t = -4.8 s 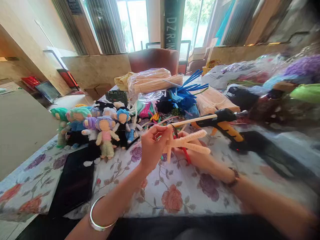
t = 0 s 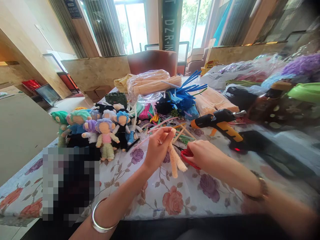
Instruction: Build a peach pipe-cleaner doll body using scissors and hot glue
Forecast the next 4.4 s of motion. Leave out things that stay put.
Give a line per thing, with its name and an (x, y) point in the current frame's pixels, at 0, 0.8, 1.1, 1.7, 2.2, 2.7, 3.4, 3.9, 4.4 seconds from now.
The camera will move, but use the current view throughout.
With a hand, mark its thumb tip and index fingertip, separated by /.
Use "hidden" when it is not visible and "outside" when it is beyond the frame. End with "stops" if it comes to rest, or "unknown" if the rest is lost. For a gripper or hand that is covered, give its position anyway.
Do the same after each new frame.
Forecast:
peach pipe-cleaner doll body: (171, 148) (177, 152) (174, 153) (177, 150) (173, 148) (174, 149) (173, 150) (173, 151) (176, 152)
red-handled scissors: (186, 154) (188, 152) (188, 152) (198, 135) (195, 135) (193, 138) stops
left hand: (175, 131)/(176, 132) (180, 138)/(182, 141) (177, 136)/(181, 141) (178, 135)/(177, 135) (175, 134)/(175, 135) (175, 134)/(176, 134) stops
right hand: (187, 156)/(196, 161) (187, 157)/(193, 157) (186, 156)/(192, 157) (193, 135)/(197, 136) (192, 138)/(194, 134) (190, 139)/(195, 136) (188, 141)/(195, 137) (186, 143)/(196, 140) (186, 142)/(195, 141)

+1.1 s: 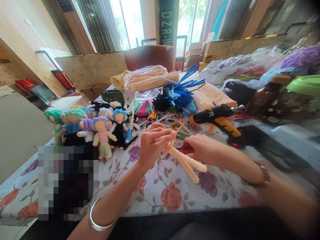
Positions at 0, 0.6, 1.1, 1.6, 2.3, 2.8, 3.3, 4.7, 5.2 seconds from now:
red-handled scissors: (186, 149) (195, 131) (192, 131) (191, 134) (190, 135) (190, 136) (190, 136) (188, 139) (188, 134)
left hand: (174, 133)/(178, 138) (175, 132)/(174, 132) (172, 131)/(172, 132) (173, 131)/(173, 131) (173, 132)/(174, 131) (173, 132)/(174, 131) (175, 131)/(175, 132) (175, 132)/(176, 133) (173, 129)/(175, 130)
right hand: (184, 153)/(190, 153) (190, 131)/(194, 133) (190, 135)/(192, 131) (188, 135)/(192, 132) (186, 137)/(192, 134) (184, 140)/(194, 137) (184, 139)/(193, 137) (179, 141)/(189, 139) (180, 133)/(189, 134)

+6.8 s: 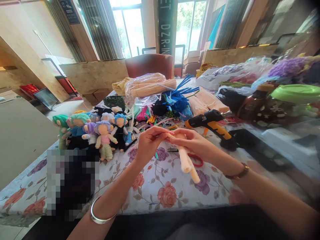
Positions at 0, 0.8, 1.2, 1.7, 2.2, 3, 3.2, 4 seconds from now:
peach pipe-cleaner doll body: (182, 151) (185, 146) (184, 141) (187, 143) (187, 142) (182, 141) (177, 139) (171, 139)
left hand: (169, 134)/(169, 134) (167, 134)/(170, 137) (169, 132)/(172, 139) (169, 137)/(171, 140) (167, 137)/(171, 136) (167, 136)/(169, 136) (163, 133)/(166, 134) (175, 139)/(177, 143)
right hand: (171, 140)/(169, 139) (175, 141)/(176, 140) (177, 137)/(176, 138) (177, 136)/(177, 125) (177, 132)/(179, 127) (177, 134)/(177, 127) (180, 131)/(175, 126) (178, 135)/(174, 126)

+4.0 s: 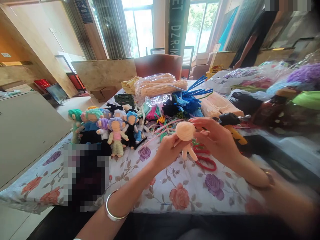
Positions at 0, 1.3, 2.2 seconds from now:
peach pipe-cleaner doll body: (186, 139) (182, 128) (185, 128)
left hand: (191, 140)/(190, 144) (184, 135)/(185, 137) (185, 133)/(185, 137)
right hand: (195, 135)/(191, 126) (189, 134)/(189, 139) (188, 138)/(186, 141)

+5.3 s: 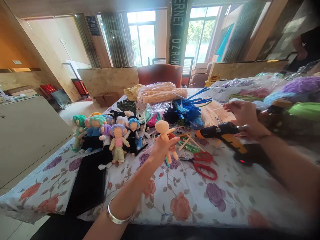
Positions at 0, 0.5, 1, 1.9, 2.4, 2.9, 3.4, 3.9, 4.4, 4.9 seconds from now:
peach pipe-cleaner doll body: (165, 138) (173, 139) (178, 141) (177, 141) (174, 141) (175, 142) (177, 140) (180, 142) (181, 143) (184, 139)
long peach pipe cleaner: hidden hidden hidden (215, 115) (241, 93) (194, 126) (191, 128) (191, 128) (191, 129) (194, 128)
left hand: (182, 137)/(175, 139) (184, 136)/(184, 143) (188, 139)/(187, 151) (189, 139)/(186, 150) (187, 141)/(183, 140) (170, 125)/(186, 130) (170, 126)/(186, 127) (175, 129)/(178, 126) (175, 129)/(179, 127) (180, 132)/(183, 128)

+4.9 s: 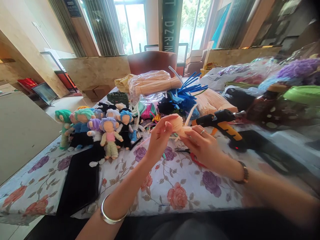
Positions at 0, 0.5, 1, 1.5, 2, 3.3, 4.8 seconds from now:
peach pipe-cleaner doll body: (179, 129) (170, 133) (170, 133) (179, 133) (184, 134) (183, 134) (181, 137)
left hand: (174, 123)/(177, 119) (162, 136)/(158, 129) (161, 136)/(157, 129) (180, 127)/(171, 123) (182, 130)/(177, 120) (177, 125)/(178, 115) (181, 135)/(181, 119)
right hand: (184, 138)/(182, 137) (181, 139)/(181, 131) (184, 140)/(179, 136) (186, 139)/(183, 138) (187, 131)/(187, 136) (186, 130)/(183, 135) (184, 137)/(180, 142)

